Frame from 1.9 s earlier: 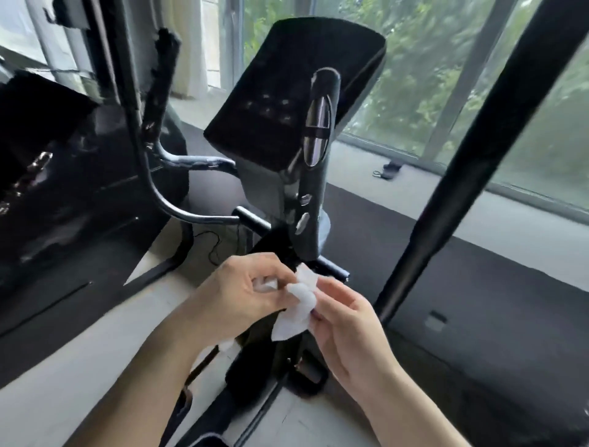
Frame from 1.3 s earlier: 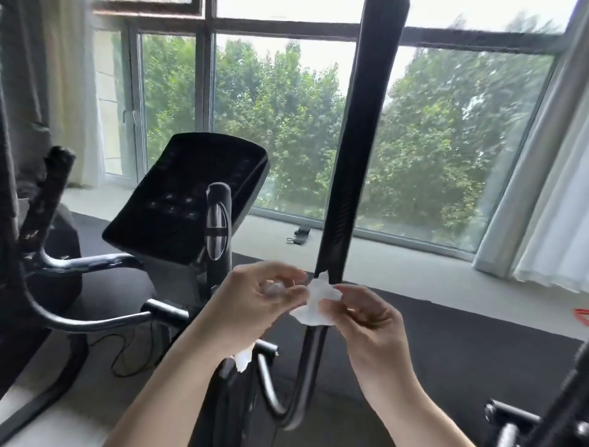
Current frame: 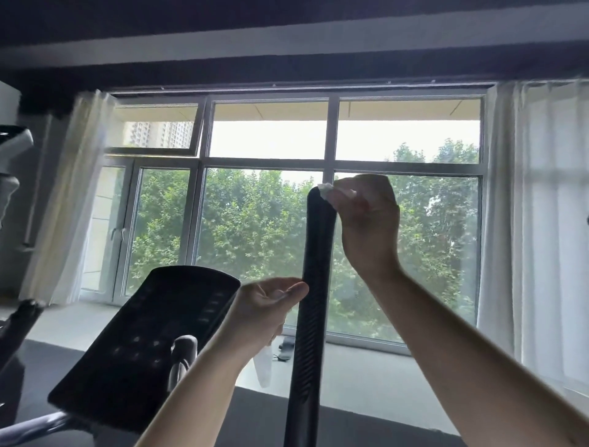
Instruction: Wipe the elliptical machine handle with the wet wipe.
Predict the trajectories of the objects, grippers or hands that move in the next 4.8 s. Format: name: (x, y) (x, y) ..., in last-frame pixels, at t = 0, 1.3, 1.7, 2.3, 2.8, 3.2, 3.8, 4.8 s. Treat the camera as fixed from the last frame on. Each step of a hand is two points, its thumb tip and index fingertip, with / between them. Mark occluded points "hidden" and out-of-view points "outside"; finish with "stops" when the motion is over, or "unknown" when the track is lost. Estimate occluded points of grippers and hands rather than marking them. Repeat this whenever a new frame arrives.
small white wet wipe: (328, 191) hidden hidden hidden hidden hidden (293, 318) (281, 419)
long crumpled white wipe: (264, 363) (271, 365) (266, 370) (257, 409) outside outside (248, 422) hidden
left hand: (303, 284)/(305, 281) (305, 286)/(307, 277) (306, 290)/(309, 281) (294, 321)/(301, 311) (289, 356)/(297, 354) (286, 381)/(292, 377) (286, 322)/(285, 309) (280, 413)/(289, 428)
right hand: (329, 193)/(331, 191) (306, 187)/(305, 185) (298, 248)/(294, 248) (286, 286)/(285, 292) (299, 322)/(291, 326) (293, 343)/(285, 345) (304, 319)/(300, 322) (320, 362)/(317, 374)

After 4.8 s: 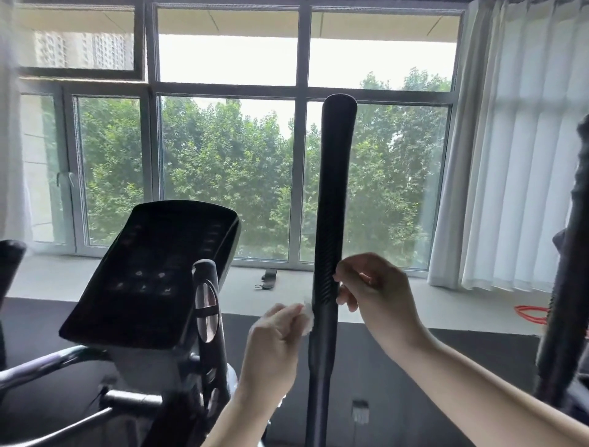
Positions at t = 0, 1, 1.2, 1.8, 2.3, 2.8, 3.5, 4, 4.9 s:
small white wet wipe: (306, 318) (309, 311) (307, 346) (340, 241) (327, 188) (320, 142) (313, 251) (311, 302) (319, 375)
long crumpled white wipe: hidden hidden hidden (290, 346) (288, 348) (284, 348) (282, 393) (277, 414) (285, 446)
left hand: (305, 314)/(315, 324) (308, 304)/(316, 312) (303, 341)/(312, 351) (315, 254)/(319, 242) (322, 266)/(322, 255) (320, 268)/(320, 256) (310, 313)/(313, 304) (298, 332)/(309, 325) (299, 356)/(308, 347)
right hand: (340, 268)/(340, 277) (340, 285)/(338, 290) (339, 300)/(337, 305) (347, 239)/(344, 242) (338, 189)/(332, 190) (333, 143)/(326, 149) (324, 252)/(315, 250) (324, 289)/(318, 292) (325, 377)/(327, 376)

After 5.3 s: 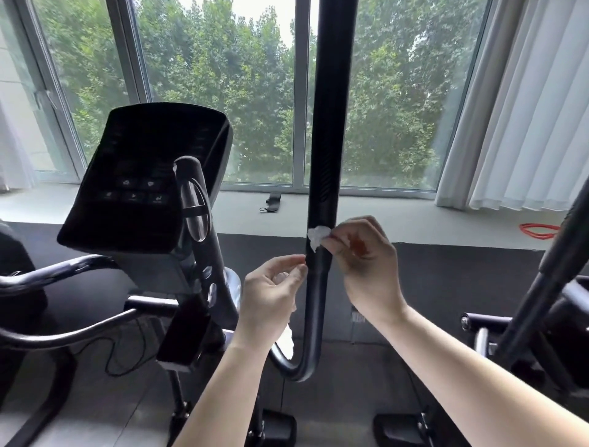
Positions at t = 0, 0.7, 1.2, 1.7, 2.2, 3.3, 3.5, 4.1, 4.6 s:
small white wet wipe: (318, 237) (308, 286) (312, 295) (312, 283) (316, 341) (281, 367) (270, 359) (271, 385) (275, 363)
long crumpled white wipe: (286, 342) (285, 353) (279, 376) hidden hidden hidden hidden outside (245, 387)
left hand: (302, 265)/(304, 259) (299, 277)/(306, 272) (298, 294)/(297, 295) (320, 285)/(317, 280) (325, 338)/(321, 341) (278, 376)/(281, 359) (271, 358)/(275, 360) (283, 395)/(274, 387) (284, 371)/(283, 356)
right hand: (326, 241)/(331, 241) (314, 293)/(315, 290) (323, 292)/(327, 285) (334, 294)/(324, 286) (336, 317)/(326, 305) (326, 374)/(317, 355) (324, 384)/(318, 360) (277, 391)/(274, 381) (275, 363)/(274, 362)

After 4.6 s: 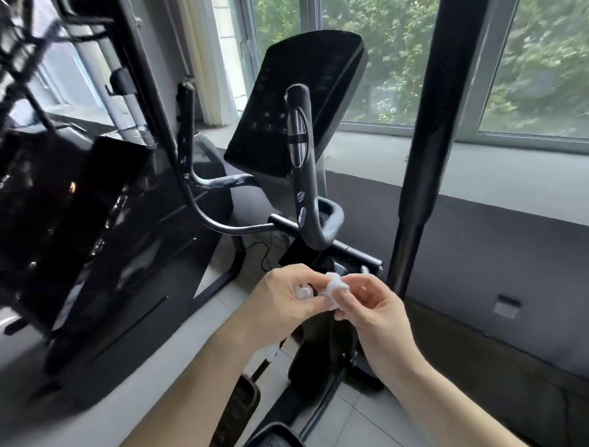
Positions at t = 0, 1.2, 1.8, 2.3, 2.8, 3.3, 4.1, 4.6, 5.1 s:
small white wet wipe: (335, 287) (294, 79) (315, 113) (315, 107) (323, 130) (311, 107) (290, 72) (297, 55) (304, 39)
long crumpled white wipe: (304, 292) (252, 190) (255, 186) (252, 185) (261, 188) (262, 187) (256, 190) (254, 193) (247, 190)
left hand: (340, 296)/(344, 284) (297, 121)/(294, 129) (295, 122)/(294, 132) (296, 117)/(297, 129) (300, 119)/(299, 130) (298, 120)/(299, 131) (291, 125)/(289, 134) (287, 128)/(285, 130) (277, 120)/(286, 121)
right hand: (337, 287)/(335, 286) (302, 78)/(296, 70) (317, 121)/(312, 112) (315, 108)/(313, 100) (333, 130)/(329, 122) (316, 112)/(313, 111) (299, 76)/(287, 74) (289, 109)/(281, 118) (314, 14)/(287, 29)

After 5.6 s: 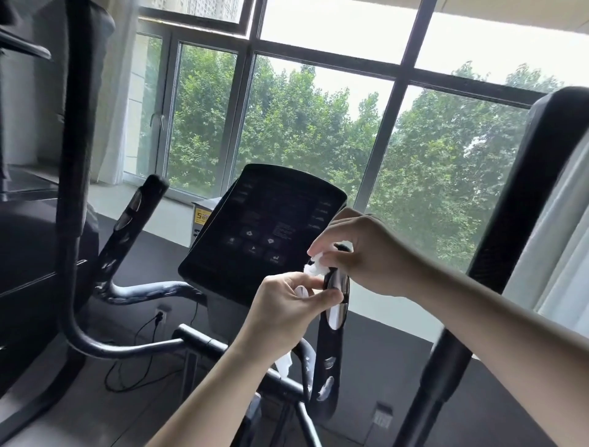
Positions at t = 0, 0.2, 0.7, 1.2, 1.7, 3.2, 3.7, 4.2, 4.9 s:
small white wet wipe: (318, 265) (319, 267) (328, 241) (328, 258) (342, 250) (334, 250) (352, 245) (345, 255) (364, 258)
long crumpled white wipe: (283, 364) (284, 363) (281, 364) (284, 366) (292, 378) (294, 396) (294, 394) (295, 394) (314, 401)
left hand: (346, 291)/(334, 285) (344, 289)/(334, 283) (340, 294)/(328, 292) (337, 292)/(327, 292) (326, 281)/(326, 300) (340, 312)/(333, 313) (340, 312)/(333, 315) (341, 313)/(331, 315) (346, 309)/(335, 320)
right hand: (318, 258)/(307, 256) (324, 254)/(311, 258) (344, 230)/(329, 233) (344, 246)/(333, 246) (351, 258)/(345, 255) (346, 245)/(341, 244) (356, 233)/(361, 229) (352, 248)/(346, 243) (372, 255)/(373, 244)

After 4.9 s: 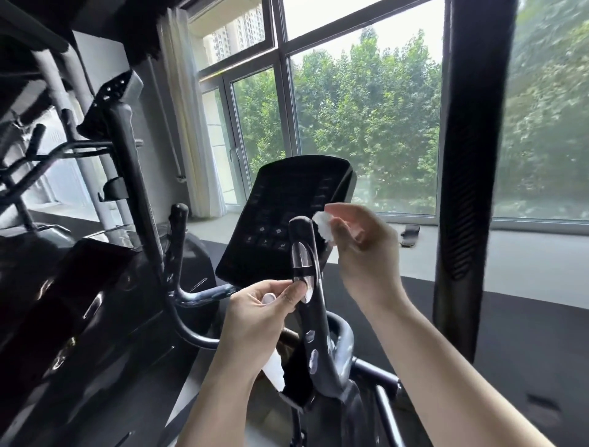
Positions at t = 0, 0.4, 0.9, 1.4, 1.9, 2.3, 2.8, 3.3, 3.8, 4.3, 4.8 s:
small white wet wipe: (323, 225) (316, 242) (316, 234) (309, 213) (330, 250) (320, 268) (323, 280) (319, 253) (321, 286) (318, 275) (335, 312)
long crumpled white wipe: (274, 370) (278, 369) (280, 369) (279, 368) (277, 369) (276, 371) (280, 378) (284, 379) (284, 379) (282, 380) (279, 384)
left hand: (306, 280)/(304, 293) (307, 278)/(305, 291) (307, 281)/(303, 297) (305, 280)/(302, 294) (306, 280)/(303, 293) (306, 280)/(304, 294) (306, 285)/(303, 291) (312, 286)/(304, 293) (310, 286)/(301, 292) (309, 289)/(300, 294) (305, 295)/(302, 299)
right hand: (335, 220)/(326, 208) (325, 237)/(311, 232) (321, 222)/(332, 218) (324, 228)/(310, 204) (336, 250)/(328, 232) (329, 277)/(319, 262) (327, 284)/(321, 272) (324, 249)/(320, 243) (333, 293)/(328, 284) (326, 273)/(322, 269) (342, 309)/(344, 300)

